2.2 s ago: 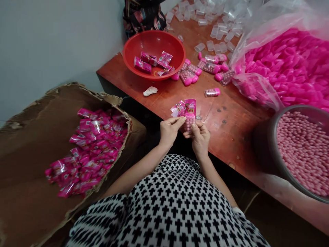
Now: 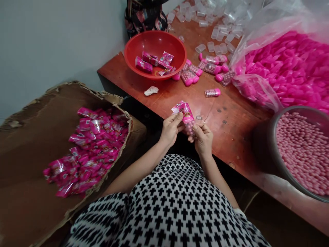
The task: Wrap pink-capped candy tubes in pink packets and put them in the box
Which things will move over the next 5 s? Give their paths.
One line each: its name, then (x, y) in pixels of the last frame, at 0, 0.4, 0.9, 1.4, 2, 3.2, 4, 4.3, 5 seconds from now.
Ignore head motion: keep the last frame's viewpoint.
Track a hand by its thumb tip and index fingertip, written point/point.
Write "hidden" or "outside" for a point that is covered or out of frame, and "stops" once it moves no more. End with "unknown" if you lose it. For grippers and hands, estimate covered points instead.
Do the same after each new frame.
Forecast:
pink-capped candy tube: (189, 126) (189, 125) (188, 127) (188, 127) (190, 131) (201, 124) (192, 130) (191, 129) (190, 126)
pink printed packet: (186, 111) (186, 114) (184, 117) (182, 115) (177, 112) (183, 117) (186, 118) stops
left hand: (185, 114)/(186, 119) (186, 112)/(180, 123) (183, 112)/(180, 123) (183, 113)/(177, 123) (177, 110)/(176, 111) (185, 116)/(182, 119) (183, 112)/(182, 117) (191, 116)/(188, 119) (193, 123)/(193, 126)
right hand: (194, 125)/(194, 126) (193, 125)/(193, 128) (193, 127)/(192, 129) (193, 129)/(192, 131) (194, 132)/(193, 131) (204, 116)/(207, 112) (193, 133)/(194, 135) (192, 133)/(193, 134) (195, 133)/(197, 128)

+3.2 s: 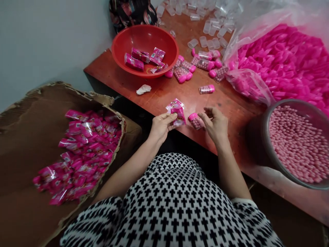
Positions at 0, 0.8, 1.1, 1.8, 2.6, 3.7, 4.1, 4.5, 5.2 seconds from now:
pink-capped candy tube: (196, 121) (187, 128) (186, 127) (185, 124) hidden hidden hidden hidden hidden
pink printed packet: hidden hidden hidden hidden (174, 107) (165, 109) (149, 104) (149, 108) (145, 109)
left hand: (179, 114)/(176, 117) (177, 110)/(176, 115) (185, 114)/(182, 117) (188, 121)/(187, 124) (175, 110)/(174, 104) (163, 106)/(164, 111) (154, 104)/(154, 107) (150, 107)/(153, 113) (147, 109)/(148, 114)
right hand: (198, 113)/(201, 109) (188, 131)/(190, 133) (187, 131)/(188, 132) (190, 131)/(191, 125) (186, 121)/(187, 122) (175, 108)/(178, 102) (150, 93)/(150, 92) (168, 102)/(167, 100) (155, 94)/(149, 85)

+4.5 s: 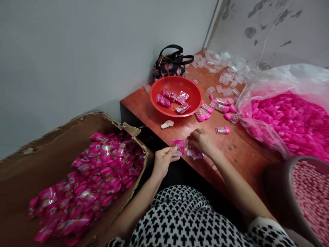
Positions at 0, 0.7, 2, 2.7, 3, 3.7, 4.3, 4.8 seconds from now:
pink-capped candy tube: (223, 130) (223, 130) (217, 139) (204, 153) stops
pink printed packet: (177, 147) (173, 147) (188, 139) (193, 139) (199, 140) (204, 140) (204, 141) (205, 144)
left hand: (178, 148)/(179, 151) (176, 149)/(173, 152) (189, 139)/(188, 140) (194, 138)/(194, 140) (202, 140)/(199, 143) (212, 148)/(208, 152) (214, 149)/(209, 151) (213, 152)/(208, 155)
right hand: (191, 140)/(189, 137) (181, 133)/(177, 124) (217, 140)/(220, 144) (206, 156)/(208, 157) (206, 156)/(208, 157) (209, 157)/(211, 157) stops

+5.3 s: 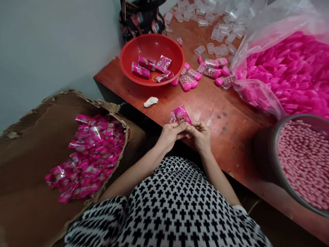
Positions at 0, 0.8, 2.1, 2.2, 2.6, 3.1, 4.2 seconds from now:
pink-capped candy tube: (185, 83) (185, 83) (183, 83) (185, 90) (187, 91) (177, 124) (183, 125)
pink printed packet: hidden (178, 117) (164, 115) (162, 114) (159, 111) (164, 111) (177, 110)
left hand: (191, 124)/(190, 128) (178, 122)/(179, 119) (166, 112)/(164, 119) (162, 111)/(162, 116) (159, 108)/(158, 112) (164, 108)/(165, 111) (184, 114)/(181, 120)
right hand: (186, 127)/(190, 127) (193, 121)/(195, 125) (189, 86)/(180, 83) (188, 89)/(182, 85) (186, 92)/(189, 91) (177, 127)/(178, 125) (183, 127)/(183, 125)

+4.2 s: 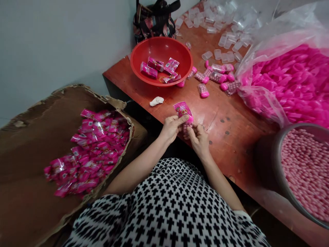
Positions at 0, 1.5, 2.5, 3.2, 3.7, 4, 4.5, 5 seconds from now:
pink printed packet: (182, 110) (184, 119) hidden hidden hidden hidden hidden hidden
pink-capped candy tube: (203, 91) (203, 91) (203, 91) (203, 91) (203, 91) (204, 90) (195, 113) (190, 126)
pink printed packet: hidden hidden (185, 119) (189, 119) (186, 119) (181, 116) (173, 112) (183, 112)
left hand: (190, 115)/(186, 121) (191, 127)/(188, 131) (160, 97)/(158, 99) (188, 126)/(189, 122) (187, 122)/(185, 123) (181, 116)/(178, 120) (171, 108)/(172, 111) (183, 109)/(183, 115)
right hand: (188, 128)/(188, 126) (188, 131)/(192, 130) (198, 128)/(199, 132) (194, 121)/(196, 118) (191, 114)/(191, 114) (209, 90)/(199, 85) (199, 114)/(197, 121) (191, 128)/(189, 132)

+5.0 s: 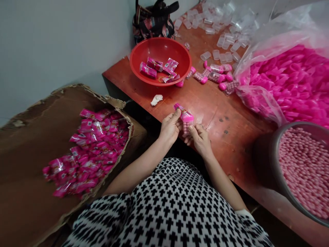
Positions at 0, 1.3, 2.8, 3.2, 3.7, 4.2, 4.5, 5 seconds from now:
pink printed packet: (181, 111) (187, 115) hidden hidden hidden hidden hidden hidden
pink-capped candy tube: (200, 78) (200, 78) (200, 78) (200, 78) (198, 80) (201, 99) (199, 102) (195, 116)
pink printed packet: hidden hidden (184, 116) (185, 113) (174, 106) (175, 106) (171, 105) (187, 113)
left hand: (182, 108)/(182, 114) (194, 122)/(190, 129) (184, 113)/(182, 107) (185, 115)/(184, 117) (176, 109)/(174, 114) (177, 108)/(175, 114) (172, 106)/(170, 109) (187, 116)/(187, 113)
right hand: (190, 127)/(187, 131) (193, 123)/(189, 129) (189, 113)/(192, 109) (190, 107)/(192, 106) (198, 82)/(193, 80) (198, 95)/(206, 102) (197, 98)/(201, 98) (193, 115)/(193, 115)

